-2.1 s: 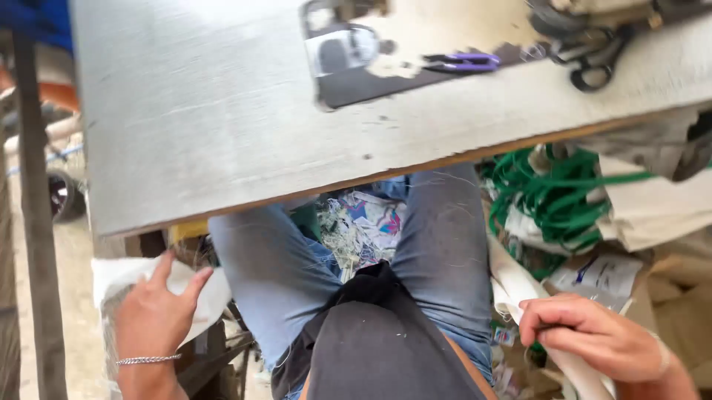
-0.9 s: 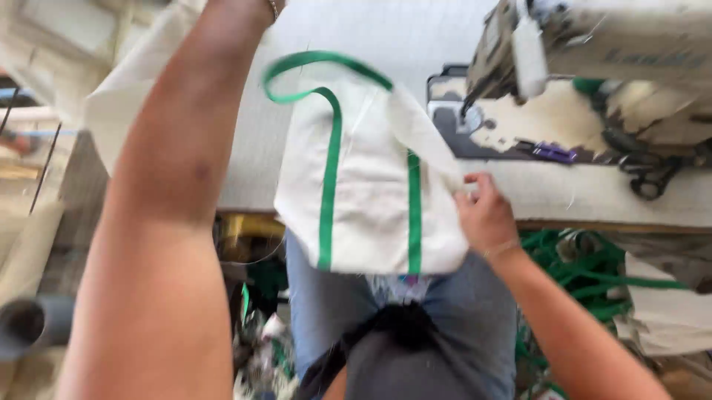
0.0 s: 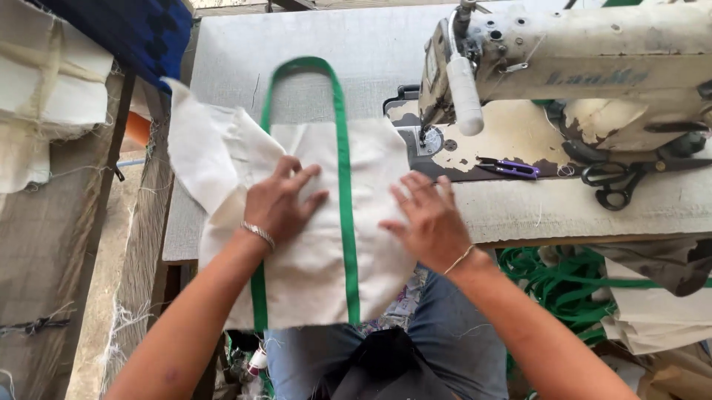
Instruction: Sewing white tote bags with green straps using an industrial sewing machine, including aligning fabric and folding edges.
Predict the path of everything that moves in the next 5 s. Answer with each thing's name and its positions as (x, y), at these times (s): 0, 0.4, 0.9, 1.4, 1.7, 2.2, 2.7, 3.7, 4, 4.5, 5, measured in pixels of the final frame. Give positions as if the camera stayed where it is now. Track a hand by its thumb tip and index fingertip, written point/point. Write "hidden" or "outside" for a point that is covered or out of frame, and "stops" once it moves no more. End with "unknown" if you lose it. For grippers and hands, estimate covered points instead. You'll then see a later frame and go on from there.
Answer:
white tote bag panel with green strap: (311, 222) (263, 175) (306, 238) (330, 229) (333, 227) (342, 239) (342, 239) (342, 239) (342, 239) (342, 239) (348, 230)
long white fabric strip: (222, 161) (189, 148) (196, 262) (248, 225) (254, 223) (264, 355) outside (365, 355) (381, 250) (406, 228) (404, 234)
left hand: (325, 191)/(318, 167) (227, 44)/(219, 29) (222, 153)/(219, 137) (383, 176)/(397, 157) (386, 167)/(396, 147) (385, 259)/(364, 238) (373, 312)/(323, 292) (293, 323)/(301, 273) (352, 149)/(352, 146) (404, 144)/(411, 142) (407, 153)/(411, 157)
right hand: (378, 221)/(388, 185) (304, 216)/(301, 181) (354, 264)/(350, 226) (426, 175)/(431, 151) (426, 158)/(432, 135) (352, 303)/(339, 243) (296, 361)/(291, 306) (428, 350)/(441, 357) (418, 325)/(406, 312) (422, 291)/(434, 269) (421, 302)/(431, 315)

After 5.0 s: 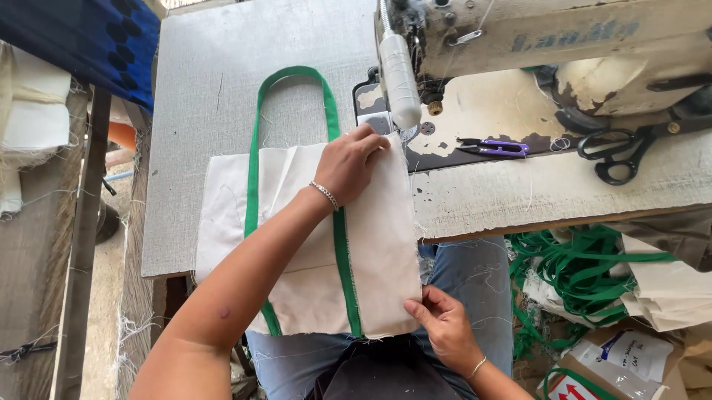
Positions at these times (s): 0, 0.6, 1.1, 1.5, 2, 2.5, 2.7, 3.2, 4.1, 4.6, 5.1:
white tote bag panel with green strap: (309, 239) (304, 225) (296, 220) (305, 216) (308, 217) (308, 218) (307, 216) (303, 217) (326, 256) (327, 263) (328, 265)
long white fabric strip: (382, 233) (379, 225) (379, 215) (386, 213) (388, 213) (386, 212) (386, 210) (386, 207) (389, 238) (389, 243) (389, 247)
left hand: (379, 146)/(385, 149) (381, 144)/(390, 143) (381, 143)/(388, 143) (387, 138)/(391, 138) (403, 148)/(396, 134) (402, 147)/(393, 136) (401, 147)/(391, 135) (402, 149)/(390, 136) (412, 368)/(417, 346) (398, 374)/(390, 372) (398, 378)/(393, 378)
right hand: (407, 303)/(419, 315) (411, 282)/(419, 274) (395, 177)/(405, 140) (404, 166)/(410, 141) (596, 113)/(675, 78) (595, 112)/(668, 80) (600, 111)/(651, 90) (620, 144)/(634, 133) (461, 311)/(409, 307) (415, 324)/(405, 318) (422, 358)/(418, 351)

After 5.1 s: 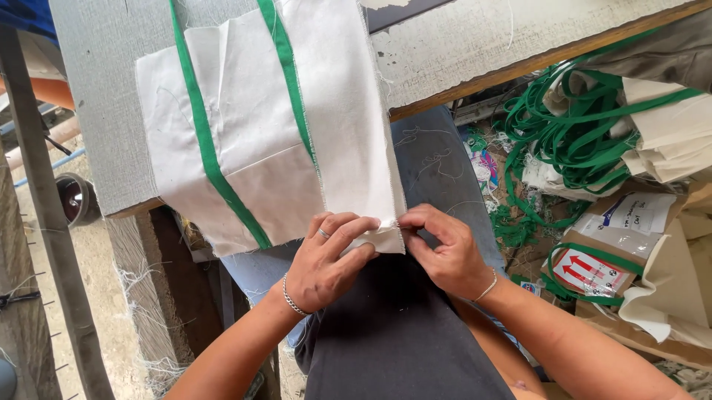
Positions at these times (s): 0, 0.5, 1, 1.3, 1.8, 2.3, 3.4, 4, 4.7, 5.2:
white tote bag panel with green strap: (261, 131) (252, 139) (252, 139) (253, 131) (232, 84) outside outside outside outside outside
long white fabric strip: (345, 117) (342, 128) (348, 135) (346, 119) (322, 59) outside outside outside outside outside
left hand: (376, 249)/(372, 252) (373, 253)/(371, 253) (348, 165)/(350, 114) (321, 135)/(333, 104) (300, 77)/(313, 48) outside (341, 40)/(332, 42) outside/(321, 8) outside (328, 4)/outside
right hand: (402, 230)/(396, 223) (406, 230)/(402, 233) (408, 231)/(404, 236) (410, 227)/(403, 223) (385, 151)/(380, 153) (364, 50)/(355, 52) (357, 43)/(357, 28) (349, 2)/outside outside/(583, 3) unknown

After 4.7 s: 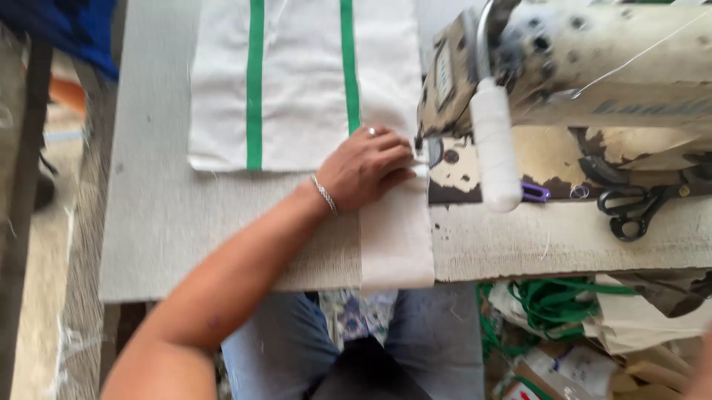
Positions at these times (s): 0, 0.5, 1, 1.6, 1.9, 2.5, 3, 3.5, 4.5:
white tote bag panel with green strap: (304, 67) (303, 78) (306, 81) (276, 170) (287, 235) (293, 244) (304, 254) (315, 268) (311, 292)
long white fabric strip: (392, 139) (393, 154) (398, 157) (413, 223) (423, 277) (380, 266) (383, 277) (386, 292) (385, 312)
left hand: (411, 175)/(404, 171) (405, 175)/(399, 170) (386, 158)/(383, 148) (379, 171)/(376, 174) (383, 131)/(376, 135) (371, 243)/(371, 204) outside outside outside

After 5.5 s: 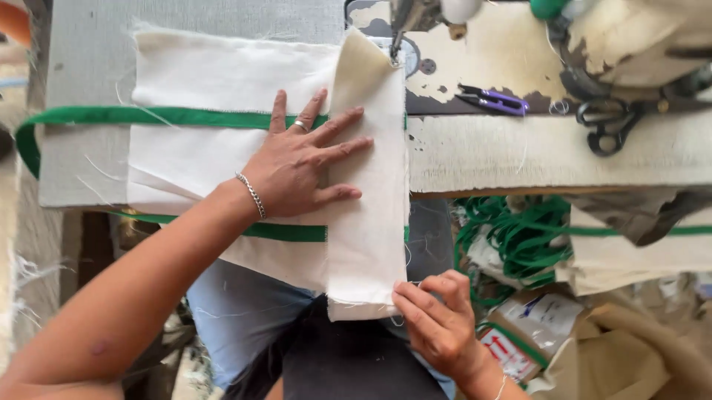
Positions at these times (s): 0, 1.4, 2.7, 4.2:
white tote bag panel with green strap: (267, 167) (269, 79) (283, 54) outside
long white fabric strip: (367, 178) (363, 87) (369, 91) (360, 71)
left hand: (360, 193)/(372, 139) (25, 165)/(50, 156) (372, 165)/(371, 164) (361, 129)/(383, 117)
right hand: (405, 307)/(395, 295) (415, 167)/(403, 164) (403, 176)/(405, 167) (402, 143)/(406, 135)

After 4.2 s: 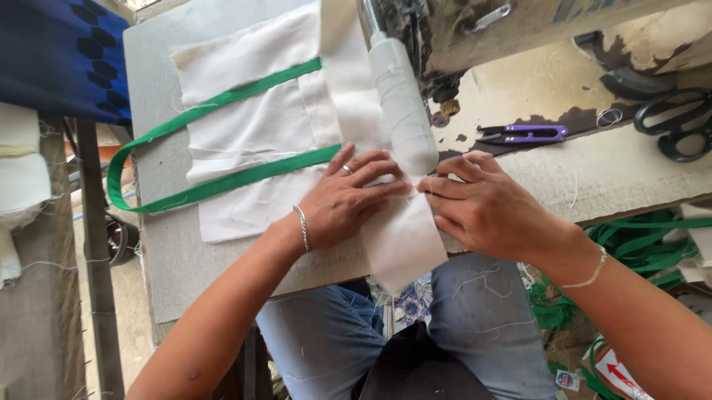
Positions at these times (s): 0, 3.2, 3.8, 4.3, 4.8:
white tote bag panel with green strap: (289, 122) (271, 75) (270, 76) (266, 66) (259, 140)
long white fabric strip: (373, 156) (382, 110) (382, 122) (380, 104) (406, 143)
left hand: (388, 205)/(407, 187) (381, 117)/(372, 115) (379, 124)/(371, 122) (371, 118)/(372, 116) (380, 128)/(381, 125)

